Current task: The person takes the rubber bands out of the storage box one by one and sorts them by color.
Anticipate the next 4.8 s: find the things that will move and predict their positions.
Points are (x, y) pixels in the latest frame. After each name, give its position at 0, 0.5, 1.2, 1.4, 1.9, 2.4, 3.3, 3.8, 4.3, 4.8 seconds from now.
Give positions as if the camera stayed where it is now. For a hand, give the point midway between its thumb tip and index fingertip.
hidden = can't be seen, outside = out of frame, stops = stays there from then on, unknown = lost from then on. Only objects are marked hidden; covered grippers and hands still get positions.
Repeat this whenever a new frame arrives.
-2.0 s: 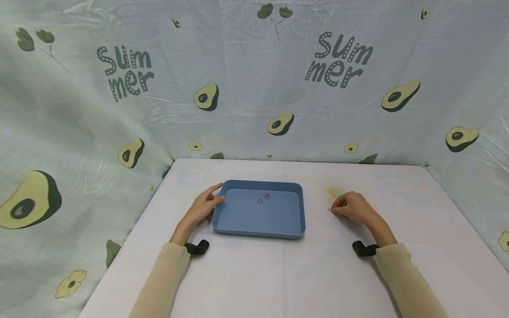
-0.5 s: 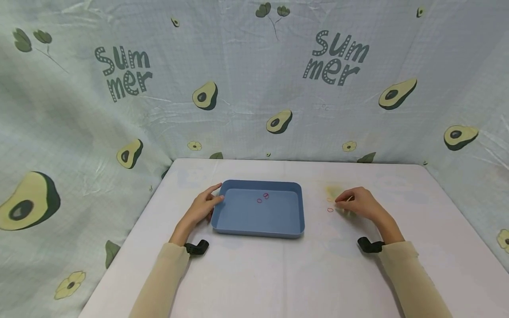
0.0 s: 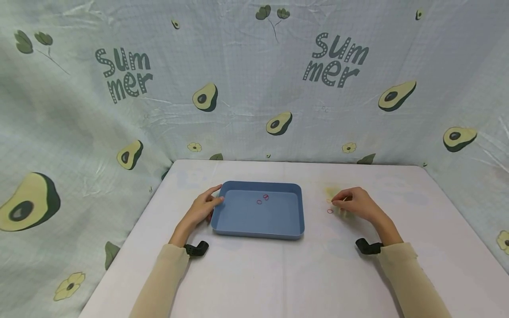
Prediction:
right hand: (329, 203) (324, 202) (316, 200) (312, 199) (296, 193) (275, 194) (257, 202) (255, 203) (255, 204) (261, 200)

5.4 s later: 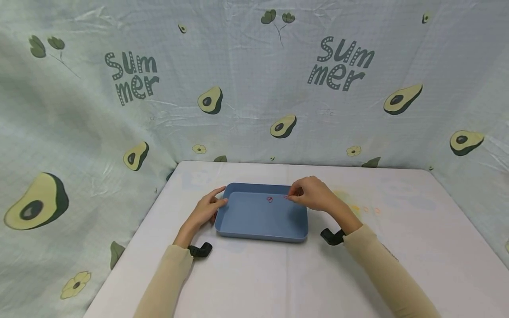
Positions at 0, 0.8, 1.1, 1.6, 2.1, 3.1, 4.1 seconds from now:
small red rubber band: (285, 197) (314, 197) (324, 197) (339, 200) (345, 205) (345, 212) (345, 213)
right hand: (285, 199) (314, 201) (324, 201) (339, 203) (345, 207) (343, 215) (343, 215)

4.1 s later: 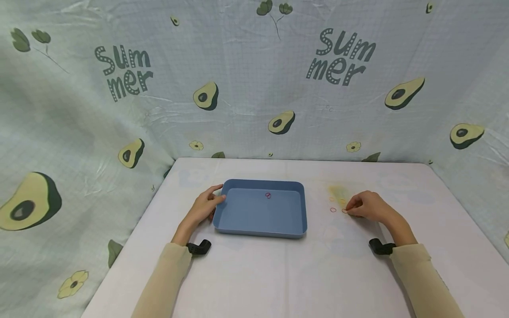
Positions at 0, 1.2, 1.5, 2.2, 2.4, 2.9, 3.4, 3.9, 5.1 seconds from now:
right hand: (342, 213) (345, 211) (343, 208) (339, 204) (338, 203) (328, 197) (305, 187) (287, 188) (263, 194)

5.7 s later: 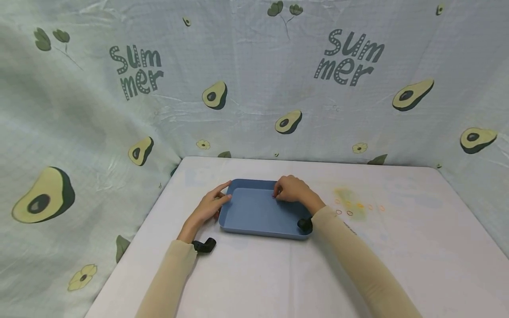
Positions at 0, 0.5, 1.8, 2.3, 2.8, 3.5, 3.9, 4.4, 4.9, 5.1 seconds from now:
small red rubber band: (274, 195) (274, 194) (275, 194) (278, 192) (287, 189) (302, 188) (316, 192) (331, 195) (348, 200) (354, 202)
right hand: (272, 198) (271, 194) (274, 196) (276, 193) (283, 189) (300, 190) (314, 193) (331, 197) (347, 201) (354, 204)

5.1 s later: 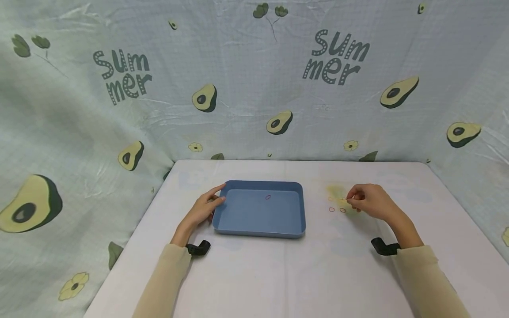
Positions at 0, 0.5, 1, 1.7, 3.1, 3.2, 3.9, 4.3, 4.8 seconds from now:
small red rubber band: (345, 200) (355, 203) (354, 210) stops
right hand: (345, 202) (354, 205) (353, 213) (353, 214) (352, 213) (353, 212) (352, 206) (348, 206) (340, 200)

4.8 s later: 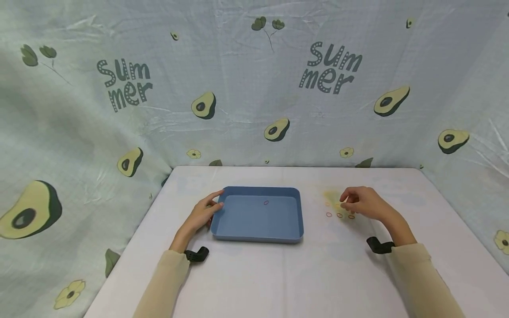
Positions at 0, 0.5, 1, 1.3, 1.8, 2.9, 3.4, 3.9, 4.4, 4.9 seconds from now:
right hand: (337, 205) (323, 197) (301, 192) (282, 191) (266, 193) (264, 201) (264, 203) (267, 203) (266, 204) (267, 200)

